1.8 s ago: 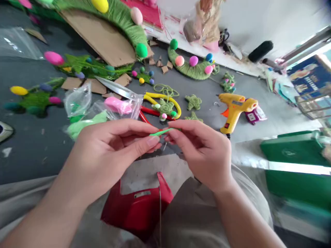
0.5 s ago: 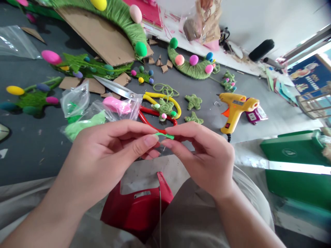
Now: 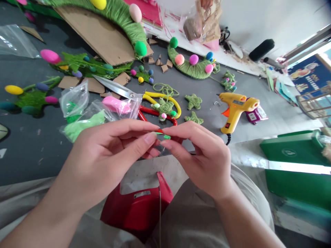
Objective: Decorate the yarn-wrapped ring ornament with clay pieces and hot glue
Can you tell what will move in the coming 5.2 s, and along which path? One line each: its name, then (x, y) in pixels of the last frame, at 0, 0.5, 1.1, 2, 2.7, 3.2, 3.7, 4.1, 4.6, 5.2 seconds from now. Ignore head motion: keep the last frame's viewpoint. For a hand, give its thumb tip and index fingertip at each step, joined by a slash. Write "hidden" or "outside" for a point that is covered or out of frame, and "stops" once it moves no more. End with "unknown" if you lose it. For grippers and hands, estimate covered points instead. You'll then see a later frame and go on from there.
small light green clay piece: (164, 136) (167, 134) (146, 143) (147, 136) (147, 134) (147, 132) (152, 139) (159, 140) (150, 135) (147, 142)
left hand: (162, 137)/(160, 129) (164, 142)/(161, 136) (163, 146)/(157, 144) (153, 125)/(156, 131) (160, 140)/(155, 130) (152, 130)/(153, 133) (157, 142)/(154, 133) (160, 139)/(162, 133) (158, 137)/(158, 125) (158, 132)/(155, 137)
right hand: (164, 144)/(162, 137) (170, 140)/(164, 126) (163, 140)/(168, 135) (170, 133)/(170, 132) (169, 135)/(164, 129) (165, 137)/(166, 133) (159, 152)/(157, 140) (162, 146)/(159, 144) (165, 143)/(160, 142) (168, 137)/(166, 138)

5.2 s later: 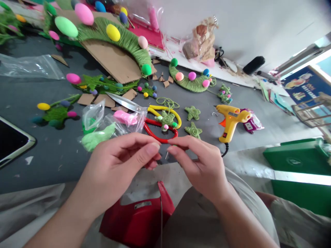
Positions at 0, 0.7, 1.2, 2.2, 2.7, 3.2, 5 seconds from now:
small light green clay piece: (153, 151) (150, 160) (85, 149) (99, 153) (145, 146) (178, 141) (171, 93)
left hand: (162, 142)/(159, 146) (158, 157)/(163, 155) (87, 149)/(98, 143) (109, 158)/(106, 145) (130, 161)/(135, 136) (143, 168)/(149, 155) (174, 100)/(176, 94)
right hand: (170, 147)/(168, 147) (168, 133)/(157, 127) (131, 139)/(128, 136) (132, 142)/(126, 142) (124, 179)/(115, 166) (169, 143)/(170, 141) unknown

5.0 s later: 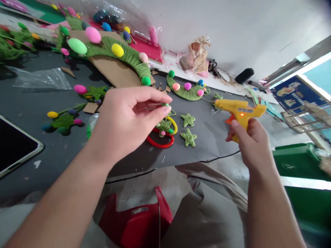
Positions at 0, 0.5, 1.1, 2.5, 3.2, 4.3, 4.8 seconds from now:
small light green clay piece: (167, 105) (168, 109) (169, 113) hidden hidden hidden hidden
left hand: (169, 111)/(171, 105) (171, 111)/(174, 108) (167, 112)/(171, 115) stops

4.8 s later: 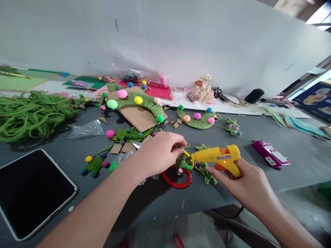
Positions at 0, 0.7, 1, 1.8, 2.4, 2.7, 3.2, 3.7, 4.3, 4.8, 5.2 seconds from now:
yellow hot glue gun: (221, 157) (220, 158) (220, 158) (236, 155) (257, 162) (259, 164) (253, 161) (248, 156) (244, 159) (242, 157) (242, 157)
left hand: (184, 149)/(186, 151) (185, 149)/(185, 151) (184, 149)/(185, 151) (186, 152)/(189, 152) (188, 156)/(187, 157) (189, 152)/(186, 158) (179, 154)/(186, 159) (177, 151)/(187, 153) (171, 164)/(174, 152) (163, 179)/(167, 169) (79, 114)/(84, 110)
right hand: (211, 168)/(231, 177) (218, 170)/(228, 177) (214, 169)/(226, 175) (223, 167)/(241, 175) (243, 173)/(268, 187) (244, 173)/(269, 188) (241, 168)/(257, 180) (240, 164)/(252, 175) (251, 160)/(260, 152) (222, 177)/(218, 176) (188, 233)/(178, 237)

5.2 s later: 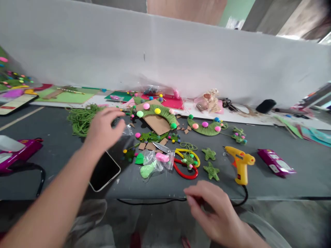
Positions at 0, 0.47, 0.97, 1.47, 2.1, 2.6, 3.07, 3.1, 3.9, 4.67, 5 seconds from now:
small light green clay piece: (191, 156) (191, 156) (191, 156) (191, 156) (191, 156) (191, 156) (193, 156) (193, 157) (193, 163) hidden hidden
green yarn star with clay balls: (189, 161) (189, 161) (189, 161) (189, 161) (189, 161) (189, 160) (191, 163) (191, 164) (193, 168) (193, 172) (193, 171)
pile of green yarn: (83, 120) (80, 133) (93, 120) stops
left hand: (126, 122)/(127, 119) (82, 127)/(81, 121) (112, 130)/(109, 127) (179, 150)/(181, 148) (184, 161)/(182, 153) (181, 162)/(180, 157) (180, 153)/(182, 147) (180, 153)/(182, 147) (194, 163)/(193, 160) (196, 161)/(194, 164) (197, 159)/(195, 164)

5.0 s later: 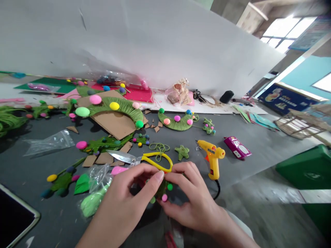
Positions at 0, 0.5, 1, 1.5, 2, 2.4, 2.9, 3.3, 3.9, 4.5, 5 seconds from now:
small light green clay piece: hidden hidden (163, 170) (161, 168) (160, 168) (160, 169) (165, 162) (162, 159) (148, 164) (144, 166) (153, 160)
green yarn star with clay balls: (162, 189) (162, 189) (163, 181) (162, 178) (162, 179) (160, 180) (163, 173) (160, 171) (146, 177) (141, 180) (149, 172)
left hand: (165, 172)/(164, 177) (168, 171)/(165, 178) (162, 170)/(156, 169) (158, 169)/(155, 166) (158, 170)/(157, 169) (156, 170)/(158, 171) (142, 172)/(148, 174) (117, 178)/(125, 186) (114, 182)/(125, 175) (121, 190)/(127, 185) (135, 193)/(138, 191)
right hand: (167, 194)/(164, 179) (167, 193)/(164, 179) (169, 188)/(166, 175) (170, 185)/(167, 174) (168, 186)/(165, 176) (168, 188)/(163, 176) (164, 181)/(168, 169) (157, 185)/(163, 169) (142, 193)/(147, 176) (143, 194)/(145, 176) (151, 186)/(153, 169)

